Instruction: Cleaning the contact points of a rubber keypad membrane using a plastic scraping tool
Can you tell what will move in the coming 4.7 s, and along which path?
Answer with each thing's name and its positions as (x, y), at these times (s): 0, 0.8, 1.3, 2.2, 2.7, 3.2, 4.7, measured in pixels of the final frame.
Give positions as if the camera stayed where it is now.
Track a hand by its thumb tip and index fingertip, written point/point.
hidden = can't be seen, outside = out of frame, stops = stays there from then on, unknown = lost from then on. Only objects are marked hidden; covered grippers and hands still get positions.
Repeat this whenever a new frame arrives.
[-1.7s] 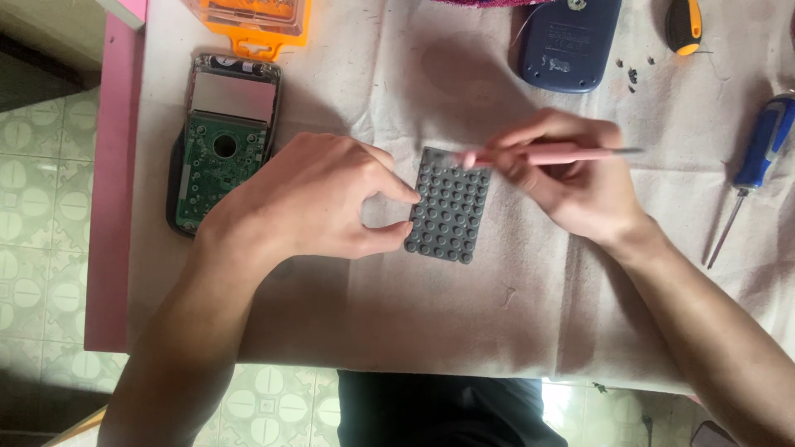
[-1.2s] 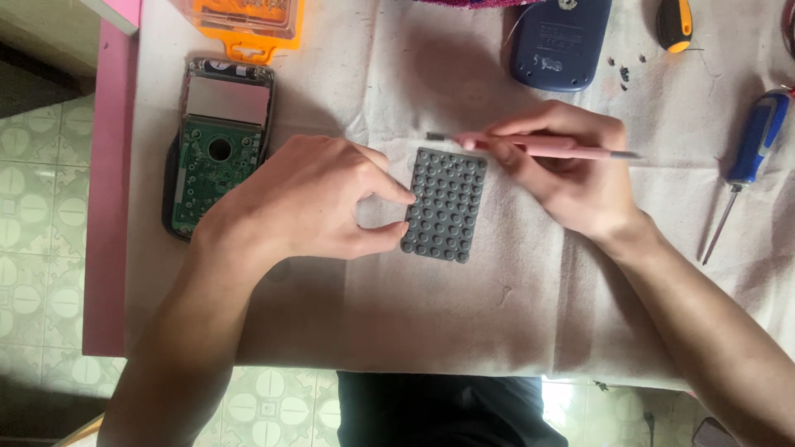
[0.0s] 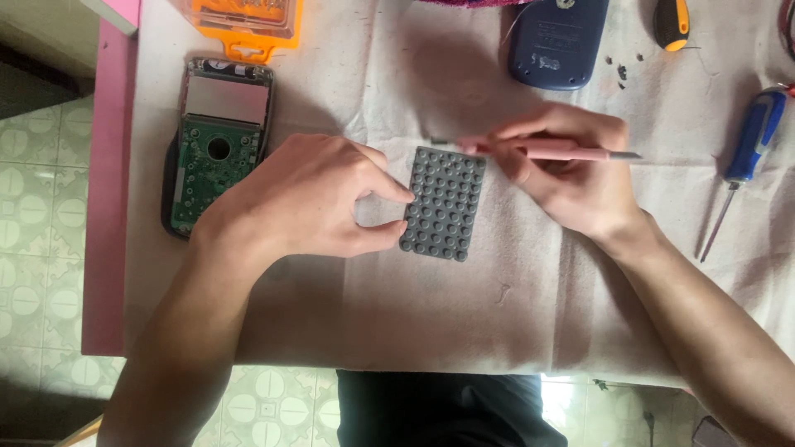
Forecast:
left hand: (399, 224)/(406, 204) (403, 227)/(408, 205) (410, 228)/(417, 201) (412, 232)/(418, 200) stops

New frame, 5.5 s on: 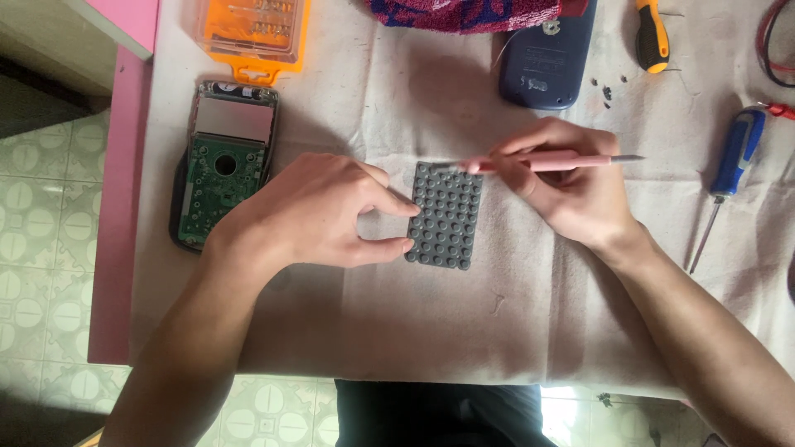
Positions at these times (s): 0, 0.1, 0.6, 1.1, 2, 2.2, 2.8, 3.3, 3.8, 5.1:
pink scraping tool: (542, 161) (531, 164) (515, 176) (513, 175) (525, 174) (526, 176) (536, 172) (539, 171) (587, 132) (543, 125)
gray rubber keypad membrane: (445, 215) (444, 215) (444, 215) (443, 215) (445, 215) (445, 216) (445, 215) (447, 213) (466, 222) (465, 221)
left hand: (409, 246)/(417, 212) (410, 246)/(416, 212) (409, 246)/(417, 212) (409, 246)/(417, 212) (409, 245)/(417, 213) (408, 244)/(417, 212) (408, 245)/(418, 212) (411, 245)/(419, 210) (423, 268)/(441, 228) (417, 187)/(426, 174)
right hand: (490, 165)/(492, 158) (492, 171)/(492, 160) (467, 185)/(468, 179) (472, 187)/(469, 175) (481, 182)/(479, 175) (479, 184)/(477, 182) (485, 181)/(483, 177) (489, 181)/(485, 178) (540, 128)/(547, 118) (514, 114)/(488, 134)

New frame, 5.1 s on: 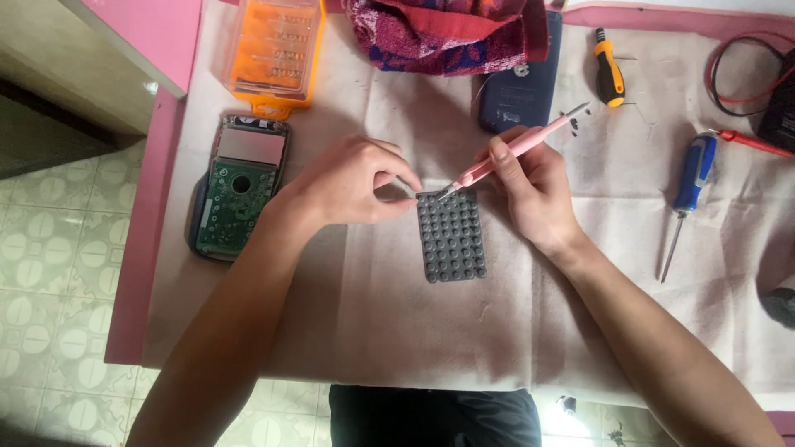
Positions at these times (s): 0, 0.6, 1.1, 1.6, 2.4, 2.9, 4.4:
left hand: (408, 205)/(416, 193) (411, 197)/(415, 196) (420, 215)/(431, 189) (419, 216)/(431, 187) (421, 215)/(427, 185) (420, 214)/(426, 187) (418, 214)/(438, 159)
right hand: (487, 140)/(468, 158) (477, 145)/(471, 155) (473, 140)/(468, 150) (478, 137)/(469, 148) (475, 144)/(471, 155) (478, 154)/(477, 159) (477, 138)/(473, 150)

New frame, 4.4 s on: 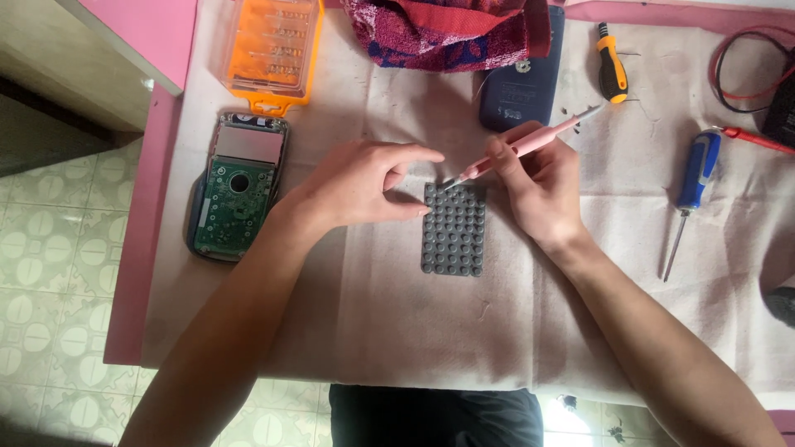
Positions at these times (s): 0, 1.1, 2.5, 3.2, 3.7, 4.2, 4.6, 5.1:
pink scraping tool: (520, 147) (515, 153) (524, 147) (532, 149) (532, 147) (529, 150) (550, 143) (533, 150)
left hand: (419, 212)/(439, 157) (416, 214)/(439, 160) (420, 214)/(438, 159) (419, 213)/(436, 169) (420, 212)/(432, 176) (420, 211)/(435, 175) (421, 211)/(436, 177) (426, 223)/(438, 184)
right hand: (479, 135)/(475, 147) (482, 154)/(479, 158) (481, 143)/(472, 153) (496, 136)/(492, 147) (489, 135)/(486, 145) (487, 138)/(483, 151) (521, 129)/(511, 144) (491, 140)/(488, 151)

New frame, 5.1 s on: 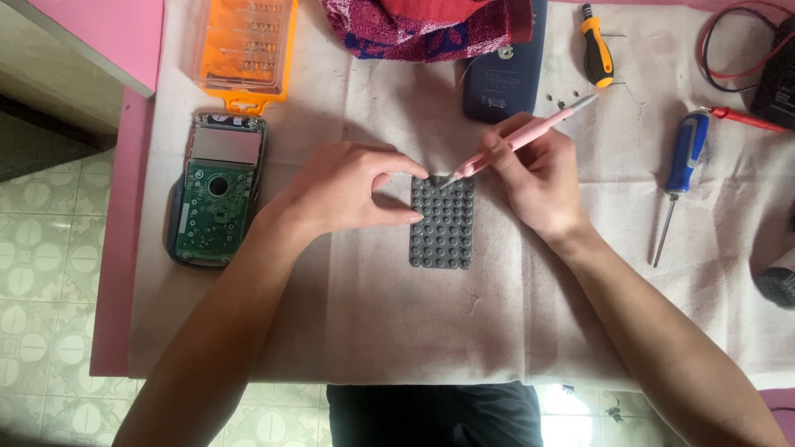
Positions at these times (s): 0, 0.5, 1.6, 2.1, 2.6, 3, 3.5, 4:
right hand: (475, 131)/(472, 142) (496, 124)/(492, 138) (486, 126)/(483, 139) (492, 125)/(484, 137) (489, 128)/(485, 139) (492, 123)/(487, 135) stops

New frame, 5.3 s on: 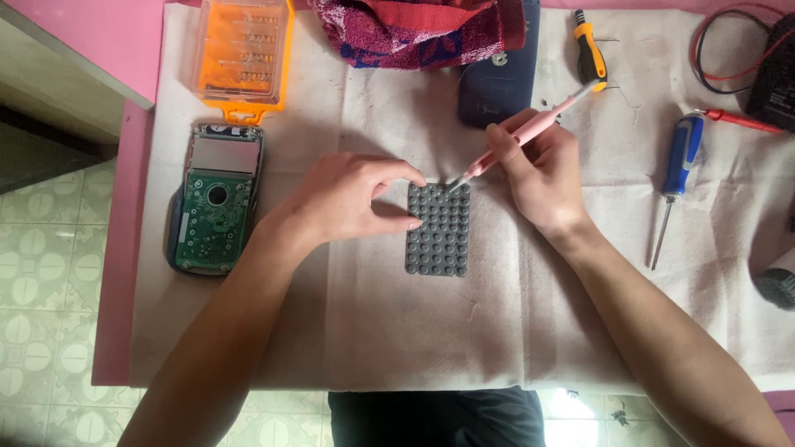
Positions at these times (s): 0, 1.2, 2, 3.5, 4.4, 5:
pink scraping tool: (520, 137) (528, 135) (526, 134) (538, 127) (529, 133) (542, 124)
right hand: (489, 126)/(485, 142) (486, 127)/(486, 144) (495, 126)/(497, 143) (504, 119)/(502, 136) (494, 127)/(493, 144) (503, 110)/(500, 133)

